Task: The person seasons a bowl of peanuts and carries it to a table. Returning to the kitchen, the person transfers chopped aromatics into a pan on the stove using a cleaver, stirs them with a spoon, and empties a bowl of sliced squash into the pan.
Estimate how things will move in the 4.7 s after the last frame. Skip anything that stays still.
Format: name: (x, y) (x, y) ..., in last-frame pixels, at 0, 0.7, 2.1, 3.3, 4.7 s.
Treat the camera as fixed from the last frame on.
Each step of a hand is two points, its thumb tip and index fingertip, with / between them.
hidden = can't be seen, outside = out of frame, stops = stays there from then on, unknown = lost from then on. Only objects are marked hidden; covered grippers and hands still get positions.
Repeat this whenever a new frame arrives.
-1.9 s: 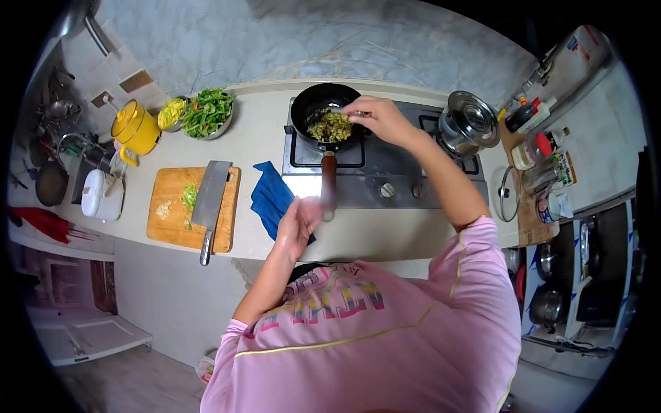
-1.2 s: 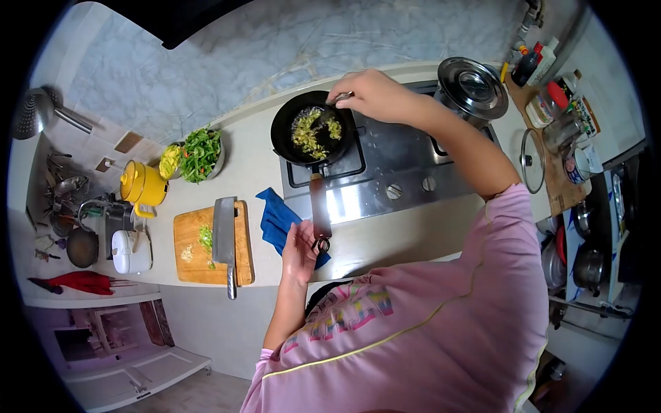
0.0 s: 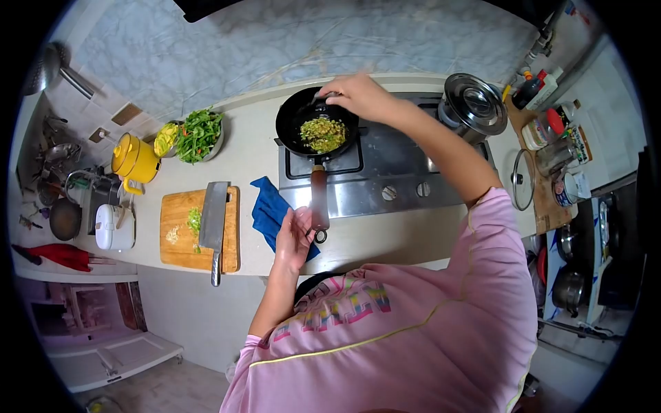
long metal spoon: (315, 101) (347, 126) (320, 126) (321, 141) (298, 124)
left hand: (290, 210)/(305, 210) (286, 218)/(302, 214) (284, 215)/(300, 212) (273, 221)/(288, 220) (266, 229)/(281, 226)
right hand: (328, 102)/(322, 94) (371, 120)/(361, 114) (340, 127)/(333, 118) (339, 132)/(332, 126) (314, 117)/(314, 110)

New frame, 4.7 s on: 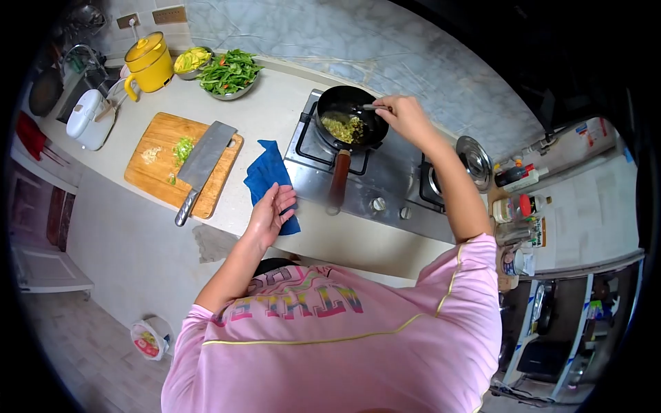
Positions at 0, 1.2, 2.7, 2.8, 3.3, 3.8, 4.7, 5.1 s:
long metal spoon: (362, 108) (366, 112) (373, 131) (370, 130) (375, 106) (375, 135) (374, 155) (374, 155)
left hand: (275, 185)/(289, 188) (278, 182)/(291, 186) (280, 179)/(293, 184) (278, 180)/(291, 184) (276, 182)/(289, 186) (276, 183)/(290, 188) (198, 197)/(214, 198) (219, 263)/(222, 266)
right hand: (380, 110)/(379, 106) (383, 114)/(381, 107) (401, 131)/(400, 124) (403, 132)/(402, 125) (398, 110)/(398, 104) (400, 135)/(398, 127) (406, 204)/(403, 199) (291, 273)/(292, 280)

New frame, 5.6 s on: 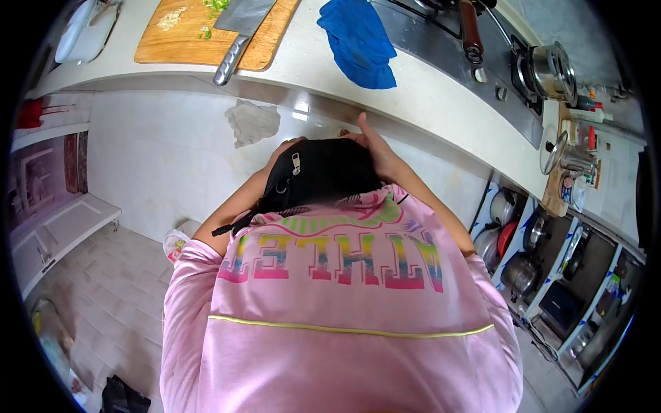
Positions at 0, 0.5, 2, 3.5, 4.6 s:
left hand: (305, 158)/(311, 150) (311, 132)/(307, 129) (325, 33)/(323, 42) outside outside
right hand: (362, 114)/(336, 145) (368, 96)/(343, 125) (511, 44)/(513, 39) (551, 89)/(553, 84) (488, 171)/(497, 167)

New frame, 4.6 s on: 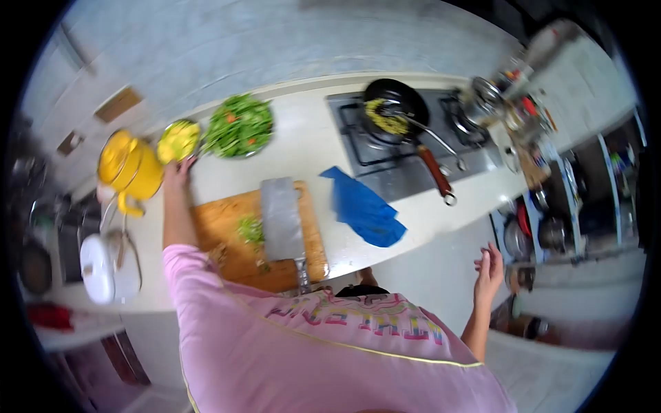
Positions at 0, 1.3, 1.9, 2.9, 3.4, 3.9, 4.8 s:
long metal spoon: (426, 130) (448, 124) (429, 107) (472, 131) (473, 131) (464, 127) (481, 135)
small steel bowl: (180, 142) (347, 127) (391, 103) (399, 93) (402, 83) (421, 74) (387, 62)
sliced yellow squash: (179, 141) (334, 128) (373, 103) (381, 92) (396, 104) (397, 115) (397, 115)
left hand: (179, 160)/(180, 153) (317, 161)/(291, 131) (369, 132)/(340, 102) (386, 109)/(360, 81) (385, 103)/(381, 68) (398, 92)/(424, 65) (373, 84)/(354, 53)
right hand: (486, 255)/(489, 246) (473, 136)/(471, 129) (450, 115)/(445, 110) (488, 140)/(483, 134) (485, 141)/(481, 134) (473, 145)/(470, 134) (488, 142)/(489, 123)

